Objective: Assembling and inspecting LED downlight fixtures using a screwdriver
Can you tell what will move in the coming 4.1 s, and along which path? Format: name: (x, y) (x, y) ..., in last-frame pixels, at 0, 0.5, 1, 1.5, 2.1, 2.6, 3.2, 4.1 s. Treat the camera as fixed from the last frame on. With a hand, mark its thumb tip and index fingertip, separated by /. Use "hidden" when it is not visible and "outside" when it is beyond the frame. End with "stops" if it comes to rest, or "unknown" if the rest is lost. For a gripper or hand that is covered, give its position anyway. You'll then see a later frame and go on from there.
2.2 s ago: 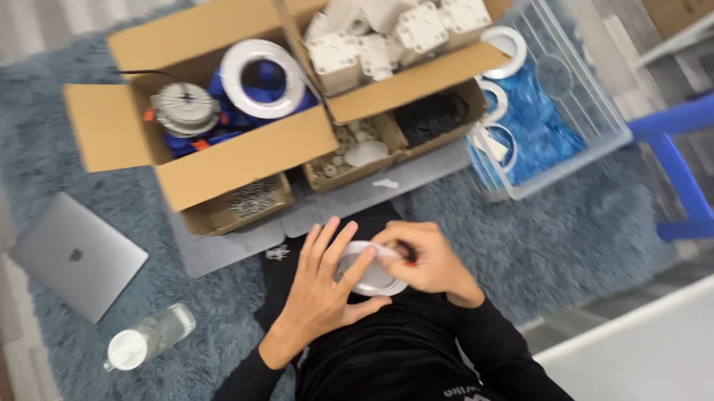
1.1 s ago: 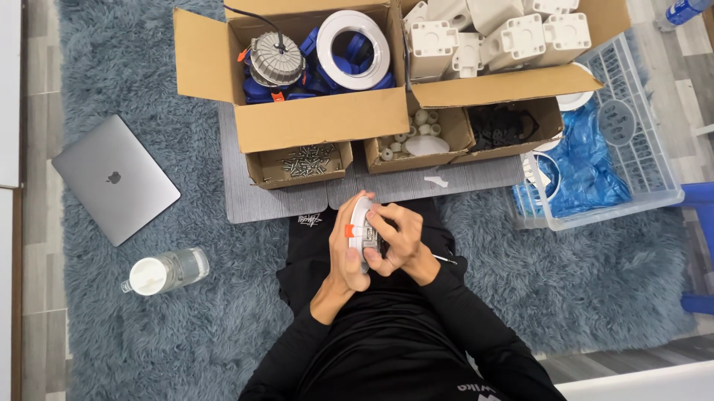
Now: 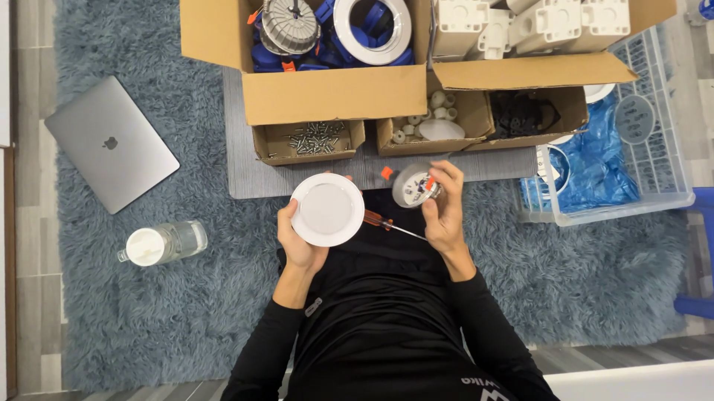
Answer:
small white trim ring: (327, 209) (331, 211) (358, 222) (364, 220) (347, 210) (367, 209) (383, 198) (382, 191)
small frosted diffuser disc: (327, 208) (332, 210) (362, 223) (387, 216) (457, 119) (438, 129) stops
finned downlight housing with orange clips: (415, 185) (385, 179) stops
left hand: (293, 192)/(323, 173) (300, 202)/(319, 188) (324, 218)/(350, 228) (338, 224)/(360, 208) (307, 207)/(339, 196) (338, 211)/(341, 182) (347, 201)/(347, 163) (349, 194)/(344, 153)
right hand: (427, 199)/(431, 168) (390, 197)/(399, 177) (375, 243)/(393, 195) (383, 219)/(395, 190) (479, 116)/(469, 117) (417, 196)/(415, 159) (421, 203)/(415, 205) (417, 199)/(416, 204)

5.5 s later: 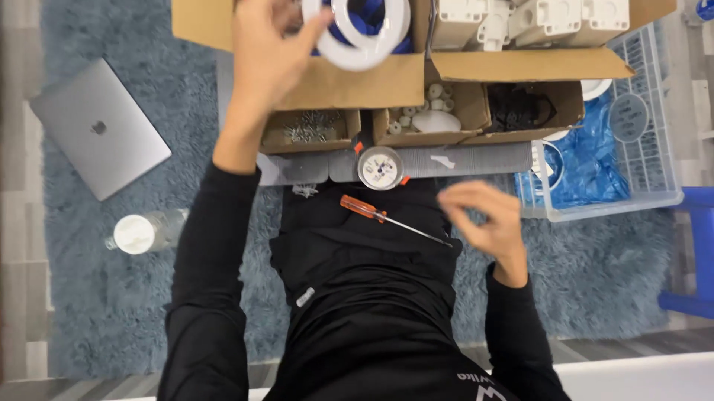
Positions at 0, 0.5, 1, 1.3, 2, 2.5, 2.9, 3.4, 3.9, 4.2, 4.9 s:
small white trim ring: (355, 20) (372, 38) stops
orange-handled screwdriver: (388, 219) (374, 208) (397, 229) (483, 208) (415, 148) (420, 150) (423, 148) (412, 152) (417, 147) (423, 143) (430, 134)
right hand: (446, 204)/(441, 203) (360, 210)/(358, 197) (381, 237)/(382, 217) (500, 217)/(528, 201) (461, 152)/(514, 114) (451, 154)/(505, 112) (452, 150)/(513, 108) (441, 160)/(479, 120) (445, 142)/(495, 99) (449, 135)/(503, 93) (470, 116)/(509, 84)

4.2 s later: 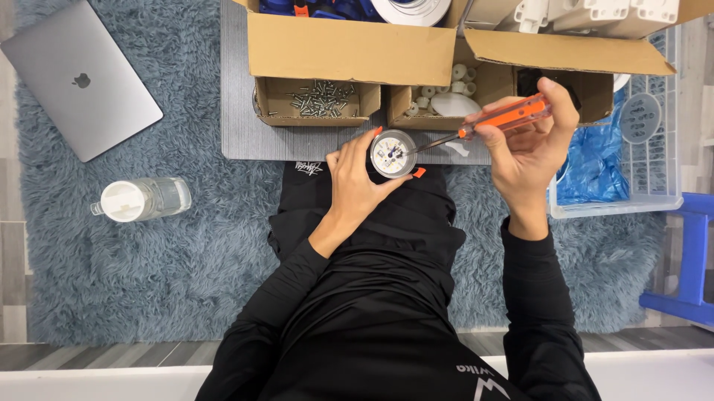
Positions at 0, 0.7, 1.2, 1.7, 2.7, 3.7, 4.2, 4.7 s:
finned downlight housing with orange clips: (393, 154) (393, 153) (392, 154) (393, 154) (393, 155) (394, 155) (395, 155) (393, 181)
orange-handled screwdriver: (471, 130) (482, 121) (456, 147) (458, 148) (455, 137) (451, 156) (450, 145) (557, 171)
left hand: (412, 176)/(377, 131) (412, 173)/(378, 132) (412, 175)/(377, 130) (412, 175)/(378, 131) (411, 175)/(377, 131) (414, 177)/(380, 131) (415, 178)/(380, 130) (404, 208)/(375, 142)
right hand: (479, 122)/(548, 80) (505, 103)/(558, 71) (452, 151)/(512, 114) (467, 147)/(536, 111) (460, 138)/(520, 99) (461, 165)/(516, 127) (462, 154)/(519, 112) (585, 161)/(677, 139)

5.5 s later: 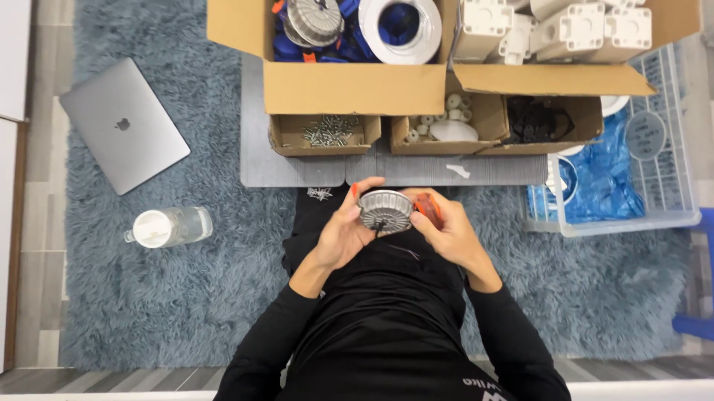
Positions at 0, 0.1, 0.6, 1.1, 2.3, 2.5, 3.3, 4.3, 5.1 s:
finned downlight housing with orange clips: (386, 211) (387, 210) (387, 200) (396, 211) (409, 191) (413, 186) outside (336, 29) (336, 29)
orange-handled screwdriver: (427, 209) (429, 211) (436, 203) (440, 211) (453, 203) (454, 200) (409, 242) (447, 250) (447, 250)
large white trim ring: hidden hidden hidden hidden hidden hidden hidden (558, 92) outside
large frosted diffuser disc: hidden hidden hidden hidden hidden hidden hidden (553, 91) outside
left hand: (355, 210)/(379, 179) (358, 207)/(373, 183) (363, 201)/(350, 199) (382, 227)/(364, 196) (405, 201)/(393, 171) (404, 197)/(399, 184) outside (390, 171)/(392, 166) (462, 220)/(461, 215)
right hand: (408, 213)/(402, 198) (410, 214)/(406, 205) (412, 201)/(424, 218) (405, 223)/(422, 206) (425, 196)/(435, 181) (436, 188)/(436, 173) (384, 247)/(378, 228) (557, 107)/(576, 102) outside

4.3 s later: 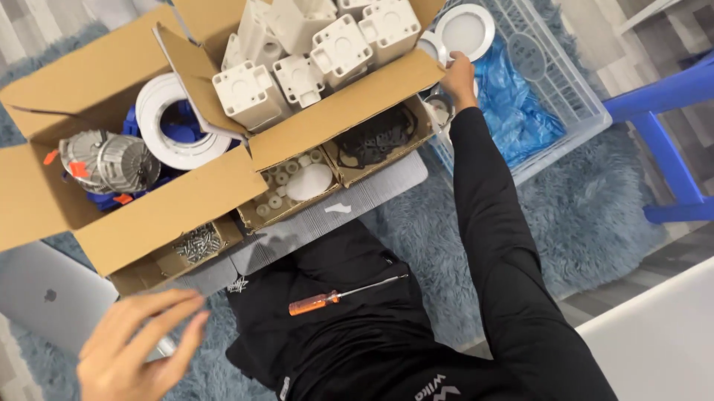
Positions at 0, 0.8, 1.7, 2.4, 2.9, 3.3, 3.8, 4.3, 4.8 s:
large white trim ring: (430, 50) (587, 117) (278, 380) (248, 336) (251, 329) (252, 335) (256, 324) stops
large frosted diffuser disc: (425, 51) (585, 118) (272, 382) (242, 340) (245, 333) (248, 340) (252, 328) (249, 317) (250, 324)
grey downlight housing with white driver: hidden hidden (308, 348) (257, 323) (262, 320) (260, 321) (265, 311) (266, 313) (263, 307)
left hand: (201, 302)/(201, 296) (289, 319)/(285, 316) outside/(280, 356) (279, 392)/(211, 329) (259, 389)/(219, 298) (280, 398)/(216, 307) (280, 373)/(230, 290) (259, 354)/(234, 269) (289, 381)/(231, 290)
right hand: (435, 65)/(453, 50) (605, 149)/(623, 153) (279, 343)/(269, 327) (270, 333)/(259, 266) (278, 352)/(278, 272) (269, 343)/(262, 271) (276, 327)/(261, 267) (272, 344)/(269, 268) (269, 330)/(256, 260)

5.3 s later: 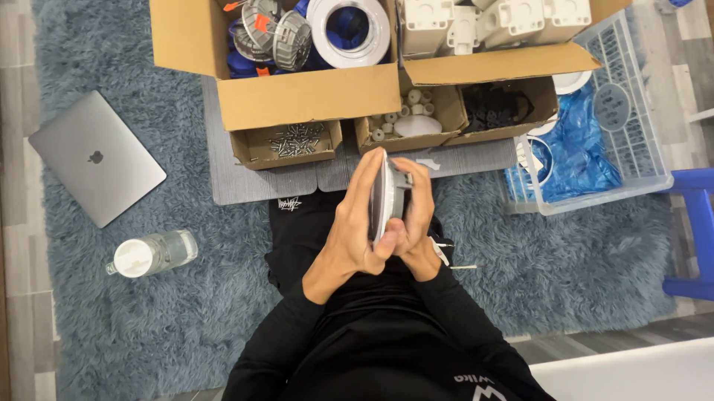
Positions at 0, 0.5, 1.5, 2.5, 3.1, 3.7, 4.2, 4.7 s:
large white trim ring: (380, 200) (383, 199) (357, 217) (285, 235) (314, 227) (325, 229) (344, 218) (358, 201)
large frosted diffuser disc: (375, 204) (378, 203) (381, 204) (321, 243) (366, 221) (425, 136) (403, 128) (403, 128)
grey downlight housing with white driver: (397, 197) (398, 190) (415, 208) (384, 254) (386, 246) stops
left hand: (395, 240)/(377, 154) (404, 255)/(383, 162) (320, 203)/(370, 172) (247, 239)/(301, 193) (284, 228)/(328, 184) (288, 214)/(328, 189) (328, 227)/(336, 193) (321, 235)/(315, 176)
right hand: (394, 229)/(396, 165) (398, 206)/(379, 158) (425, 233)/(413, 170) (388, 221)/(372, 225) (377, 213)/(378, 190) (438, 145)/(440, 145) (383, 209)/(378, 184) (404, 212)/(400, 188)

